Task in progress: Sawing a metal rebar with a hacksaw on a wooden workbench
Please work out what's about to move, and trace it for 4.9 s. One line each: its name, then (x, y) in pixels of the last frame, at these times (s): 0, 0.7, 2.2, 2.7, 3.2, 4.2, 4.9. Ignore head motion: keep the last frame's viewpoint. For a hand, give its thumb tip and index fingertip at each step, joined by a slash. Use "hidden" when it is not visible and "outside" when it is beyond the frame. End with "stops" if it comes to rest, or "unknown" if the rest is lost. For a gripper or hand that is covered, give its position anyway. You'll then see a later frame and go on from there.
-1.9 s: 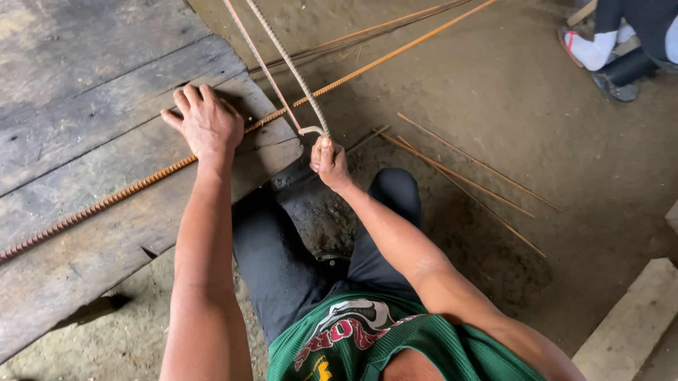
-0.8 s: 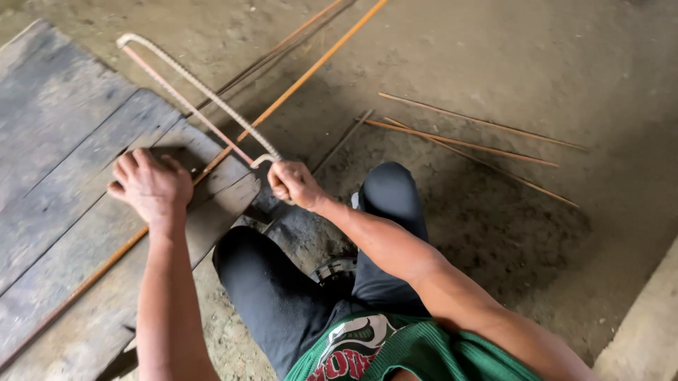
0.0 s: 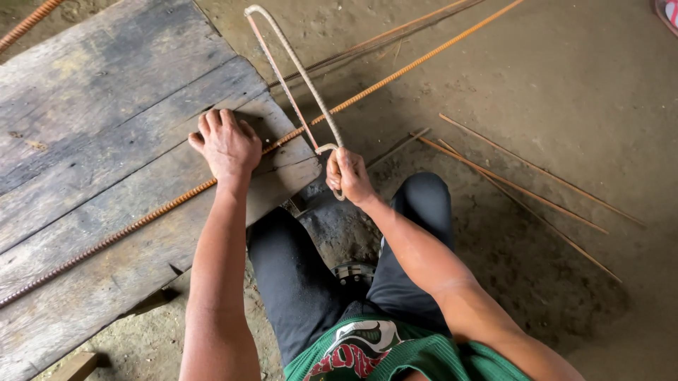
hacksaw with bent rebar frame: (296, 87) (298, 83) (348, 175) (307, 89) (322, 109) (346, 167) (362, 168)
left hand: (245, 126)/(233, 120) (245, 126)/(233, 121) (236, 133)/(225, 120) (235, 135)/(224, 120) (238, 132)/(229, 119) (241, 138)/(229, 125) (238, 135)/(226, 106)
right hand: (340, 148)/(333, 174) (349, 147)/(339, 177) (390, 247)/(399, 247) (375, 157)/(358, 143) (382, 175)/(379, 190) (390, 239)/(396, 238) (419, 233)/(422, 244)

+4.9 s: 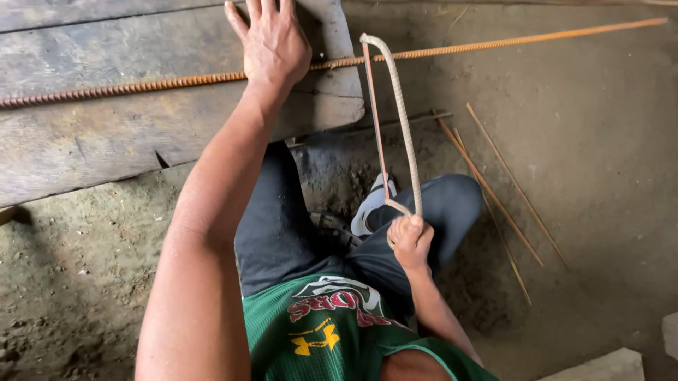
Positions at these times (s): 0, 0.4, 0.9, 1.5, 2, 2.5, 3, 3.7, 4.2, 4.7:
hacksaw with bent rebar frame: (391, 127) (375, 37) (372, 59) (374, 107) (382, 105) (384, 105) (380, 103) (380, 103) (380, 108) (377, 54)
left hand: (287, 30)/outside (283, 29)/outside (286, 25)/(279, 4) (288, 20)/(281, 6) (291, 21)/(280, 8) (305, 32)/(292, 9) (299, 66)/(302, 43) (334, 75)/(312, 43) (337, 73)/(314, 41) (346, 70)/outside
right hand: (419, 215)/(416, 226) (401, 128)/(395, 110) (391, 154)/(377, 156) (393, 204)/(391, 223) (400, 200)/(398, 217) (401, 203)/(394, 221) (397, 201)/(388, 218) (395, 197)/(389, 208) (394, 210)/(398, 225) (407, 151)/(392, 127)

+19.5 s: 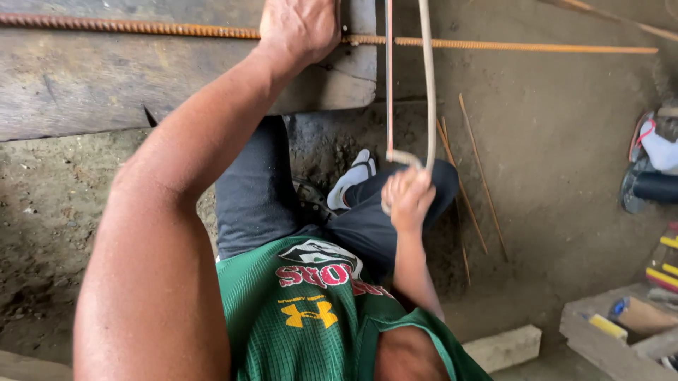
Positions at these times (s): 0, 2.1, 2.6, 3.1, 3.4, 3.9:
hacksaw with bent rebar frame: (410, 69) (391, 50) (391, 111) (411, 52) (416, 57) (406, 59)
left hand: (323, 10)/(323, 21) (342, 9)/outside (342, 9)/outside outside outside unknown
right hand: (429, 178)/(409, 190) (389, 136)/(386, 146) (401, 211)/(391, 223) (406, 129)/(385, 147) (416, 131)/(392, 139) (405, 120)/(393, 132)

